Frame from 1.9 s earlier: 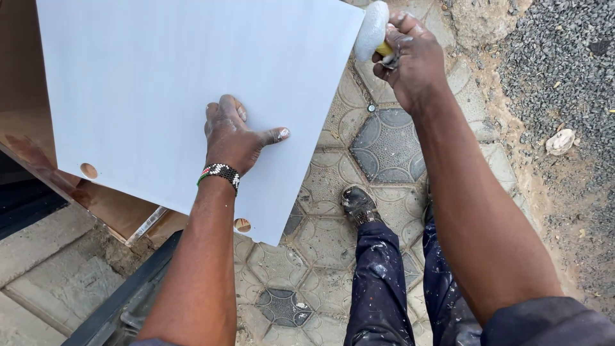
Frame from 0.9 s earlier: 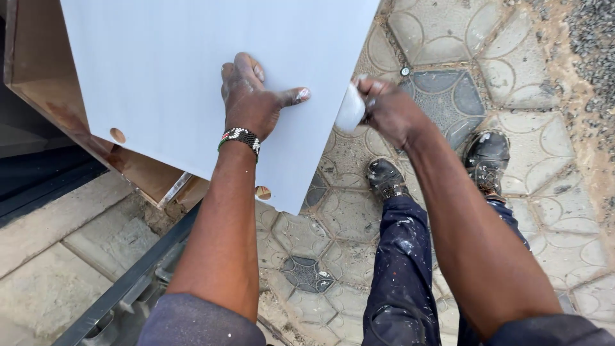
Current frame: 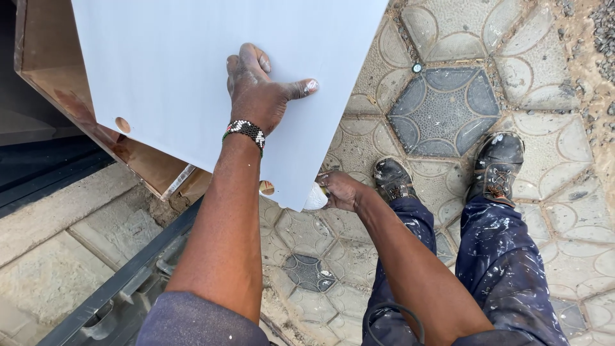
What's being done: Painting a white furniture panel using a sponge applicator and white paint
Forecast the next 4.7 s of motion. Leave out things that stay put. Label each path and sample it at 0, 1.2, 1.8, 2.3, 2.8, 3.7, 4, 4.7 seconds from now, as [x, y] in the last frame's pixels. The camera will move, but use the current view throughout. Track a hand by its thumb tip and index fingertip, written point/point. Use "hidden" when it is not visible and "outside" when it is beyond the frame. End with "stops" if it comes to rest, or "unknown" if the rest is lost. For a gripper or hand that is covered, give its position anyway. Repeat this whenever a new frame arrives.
white sponge applicator with yellow grip: [316, 196] [411, 37] [340, 145] [331, 208] [418, 24] outside outside outside
left hand: [318, 84]/[270, 62] [319, 87]/[269, 66] [320, 81]/[269, 61] [322, 84]/[275, 58] [319, 85]/[274, 64] outside outside outside
right hand: [314, 191]/[304, 187] [431, 28]/[421, 27] [340, 134]/[327, 129] [342, 205]/[329, 202] [431, 22]/[408, 23] outside outside outside

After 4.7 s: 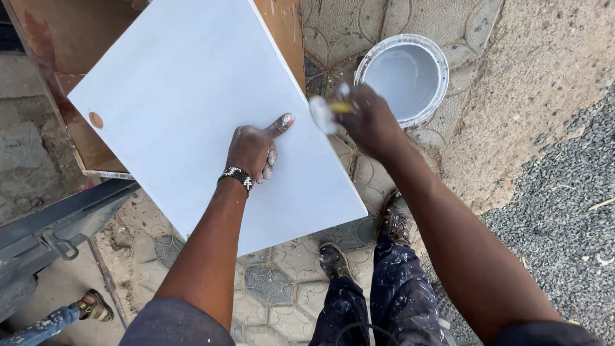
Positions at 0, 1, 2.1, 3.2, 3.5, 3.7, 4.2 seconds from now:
white sponge applicator with yellow grip: [326, 113] [345, 148] [394, 79] [416, 105] [393, 105] [400, 120] [411, 126]
left hand: [291, 115]/[267, 158] [278, 103]/[269, 160] [403, 155]/[413, 161] [355, 147]/[371, 131] [362, 151]/[382, 135] stops
right hand: [335, 115]/[336, 105] [352, 154]/[350, 140] [395, 88]/[393, 71] [413, 72]/[408, 91] [404, 96]/[397, 89] [393, 96]/[391, 106] [402, 110]/[407, 109]

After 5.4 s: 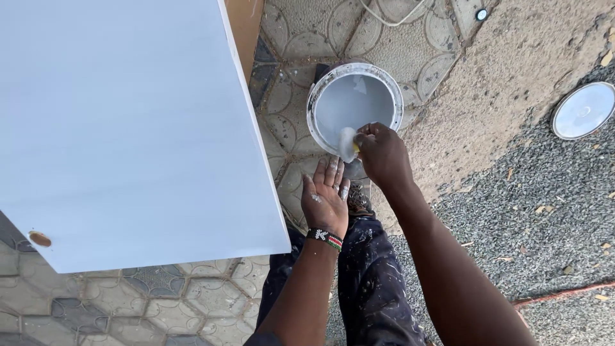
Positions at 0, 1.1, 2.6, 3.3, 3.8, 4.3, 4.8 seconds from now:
white sponge applicator with yellow grip: [350, 145] [297, 118] outside [257, 46] [255, 119] outside [297, 188]
left hand: [303, 176]/[326, 159] [162, 66]/[179, 101] [164, 55]/[139, 84] [168, 58]/[143, 88] [166, 55]/[145, 88] [167, 55]/[149, 86] [152, 52]/[145, 84]
right hand: [360, 138]/[361, 141] [316, 112]/[289, 109] outside unknown

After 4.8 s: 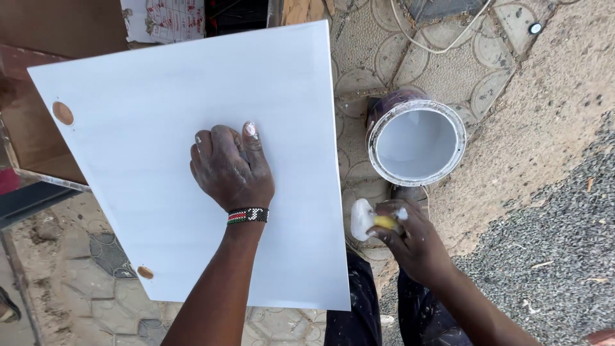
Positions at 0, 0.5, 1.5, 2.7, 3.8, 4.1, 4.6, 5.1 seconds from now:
white sponge applicator with yellow grip: [366, 220] outside [340, 189] [347, 186] [347, 263] [356, 136] [324, 76] [331, 174]
left hand: [248, 123]/[240, 147] [245, 128]/[239, 150] [245, 123]/[236, 149] [243, 125]/[236, 151] [236, 121]/[233, 143] [247, 118]/[238, 146] [258, 123]/[243, 146] [255, 127]/[238, 144]
right hand: [370, 229]/[372, 214] [382, 2]/outside [338, 174]/[323, 172] [351, 183]/[349, 178] [347, 244]/[338, 246] [353, 129]/[333, 127] [330, 87]/[338, 66] [346, 181]/[334, 175]

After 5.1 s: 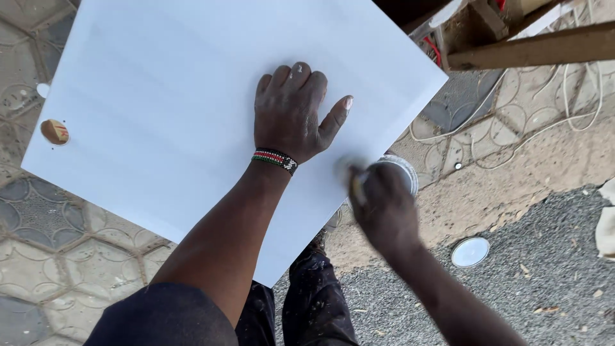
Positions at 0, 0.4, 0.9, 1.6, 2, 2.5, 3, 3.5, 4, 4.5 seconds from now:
white furniture panel with two hinge holes: [235, 106] [235, 106] [235, 106] [246, 89] [246, 91] [248, 93] [261, 96] [250, 87] [212, 114] [249, 96]
white sponge applicator with yellow grip: [352, 174] outside [343, 17] outside outside outside outside outside [409, 182] [363, 206]
left hand: [347, 99]/[315, 96] [344, 100]/[317, 98] [172, 64]/[161, 74] [121, 54]/[89, 63] [101, 36]/[99, 47] outside/[142, 10] outside outside outside [378, 49]/[363, 0]
right hand: [359, 187]/[355, 177] [525, 11]/[529, 2] [353, 35]/[351, 12] outside outside outside outside outside/[403, 3] [384, 182]/[375, 186] [344, 201]/[339, 200]

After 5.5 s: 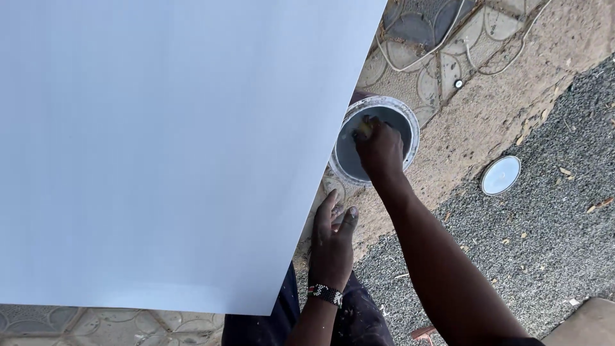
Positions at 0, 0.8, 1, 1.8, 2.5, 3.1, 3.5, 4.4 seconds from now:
white sponge applicator with yellow grip: [363, 129] [361, 148] [354, 163] [362, 167] [286, 276] [292, 277] [298, 240] [283, 302]
left hand: [351, 212]/[332, 192] [319, 190]/[326, 170] [316, 191]/[323, 172] [316, 199]/[329, 180] [274, 128]/[239, 187] [274, 115]/[226, 177] [265, 105]/[220, 171] [258, 111]/[216, 176]
right hand: [356, 134]/[365, 121] [375, 133]/[364, 140] [360, 141]/[353, 146] [377, 147]/[362, 149] [295, 281]/[294, 263] [297, 278]/[294, 265] [303, 242]/[293, 233] [292, 311]/[287, 290]

